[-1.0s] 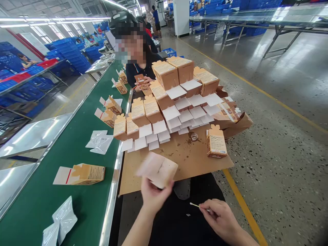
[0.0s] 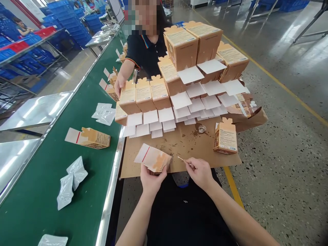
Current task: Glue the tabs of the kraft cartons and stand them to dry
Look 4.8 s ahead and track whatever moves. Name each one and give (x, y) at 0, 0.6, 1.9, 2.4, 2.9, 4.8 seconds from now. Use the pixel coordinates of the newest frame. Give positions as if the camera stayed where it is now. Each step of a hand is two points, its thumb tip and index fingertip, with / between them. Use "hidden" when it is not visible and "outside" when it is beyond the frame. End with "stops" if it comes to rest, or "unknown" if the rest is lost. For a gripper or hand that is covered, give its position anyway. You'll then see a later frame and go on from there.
cotton glue swab: (183, 161) (184, 171) (200, 164) (198, 164) (204, 130) (190, 166)
kraft carton: (155, 160) (159, 158) (89, 105) stops
kraft carton: (128, 97) (128, 97) (128, 97) (128, 99) (94, 127) (94, 165)
left hand: (164, 165)/(151, 158) (168, 162)/(155, 154) (89, 172)/(66, 183) (134, 95)/(125, 101) (105, 132)/(99, 125) (116, 159)/(92, 164)
right hand: (185, 162)/(183, 167) (187, 170)/(186, 178) (201, 167)/(202, 171) (201, 167)/(199, 171) (207, 130)/(207, 135) (194, 167)/(191, 173)

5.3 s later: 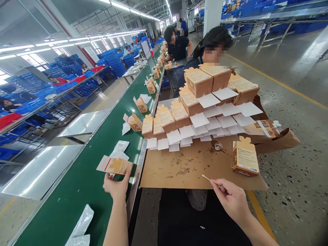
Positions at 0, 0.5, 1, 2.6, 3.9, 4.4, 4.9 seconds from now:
cotton glue swab: (208, 179) (213, 174) (219, 146) (200, 181) (219, 167) (221, 147) (198, 169)
kraft carton: (119, 166) (147, 99) stops
kraft carton: (166, 118) (165, 119) (154, 133) (176, 169) (140, 118) stops
kraft carton: (148, 126) (148, 126) (148, 126) (148, 126) hidden (136, 143) (163, 162)
left hand: (131, 170)/(112, 176) (163, 118)/(159, 125) (152, 140)/(148, 131) (178, 178)/(166, 168) unknown
right hand: (214, 182)/(210, 188) (219, 178)/(213, 181) (223, 148)/(222, 153) (203, 182)/(201, 189) (226, 170)/(222, 175) (223, 149)/(223, 153) (202, 169)/(200, 174)

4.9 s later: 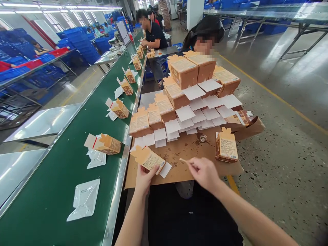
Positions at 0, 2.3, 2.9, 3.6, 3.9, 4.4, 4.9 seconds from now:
cotton glue swab: (185, 161) (199, 162) (203, 136) (169, 171) (173, 167) (182, 169) (193, 165)
kraft carton: (150, 159) (116, 137) stops
kraft carton: (142, 120) (142, 121) (145, 136) (150, 158) (152, 159) (156, 163) (95, 178)
left hand: (158, 165)/(150, 159) (132, 134)/(132, 136) unknown
right hand: (189, 161)/(187, 166) (205, 165)/(202, 169) (205, 137)/(206, 142) (171, 172)/(171, 179) (177, 167)/(175, 173) (184, 169)/(183, 176) (195, 167)/(195, 173)

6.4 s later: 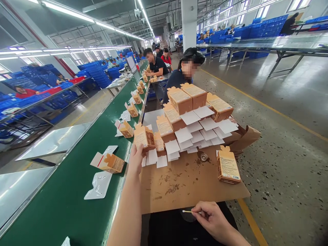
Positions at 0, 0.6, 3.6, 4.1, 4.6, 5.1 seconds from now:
cotton glue swab: (189, 212) (206, 156) (210, 158) (206, 157) (179, 190) (177, 195)
kraft carton: (145, 137) (153, 175) (108, 166) stops
kraft carton: (138, 143) (138, 143) hidden (128, 163) (155, 175) (155, 182)
left hand: (140, 144)/(140, 143) (161, 184)/(156, 175) unknown
right hand: (192, 210)/(194, 220) (210, 158)/(212, 163) (214, 161)/(215, 167) (210, 156)/(210, 163) (184, 190)/(183, 197) (182, 197)/(181, 207)

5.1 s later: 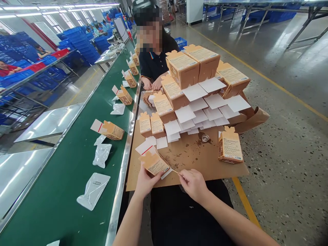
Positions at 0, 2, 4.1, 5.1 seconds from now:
cotton glue swab: (176, 172) (200, 169) (192, 167) (198, 166)
kraft carton: (154, 162) (102, 130) stops
kraft carton: (145, 124) hidden (93, 174) (108, 116)
kraft carton: (157, 124) (157, 124) (157, 124) (149, 129)
right hand: (181, 174)/(180, 181) (205, 172)/(203, 178) (195, 168)/(195, 176) (203, 168)/(202, 175)

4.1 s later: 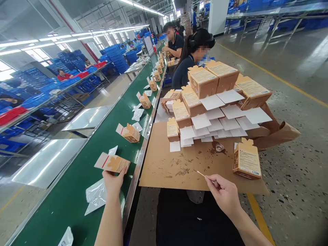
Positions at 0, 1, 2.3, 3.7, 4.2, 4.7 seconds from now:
cotton glue swab: (202, 175) (209, 176) (191, 173) (199, 177) (207, 176) (212, 178)
kraft carton: (116, 164) (136, 117) stops
kraft carton: (173, 129) (165, 132) (172, 156) (116, 166) (123, 152) (123, 152)
left hand: (126, 165)/(111, 166) (165, 138)/(164, 137) (179, 166)/(168, 156) (129, 171)/(113, 171) (129, 167)/(113, 170) unknown
right hand: (206, 177)/(206, 185) (215, 179)/(213, 186) (196, 175)/(193, 181) (203, 179)/(202, 185) (210, 178)/(208, 185) (218, 181)/(213, 186)

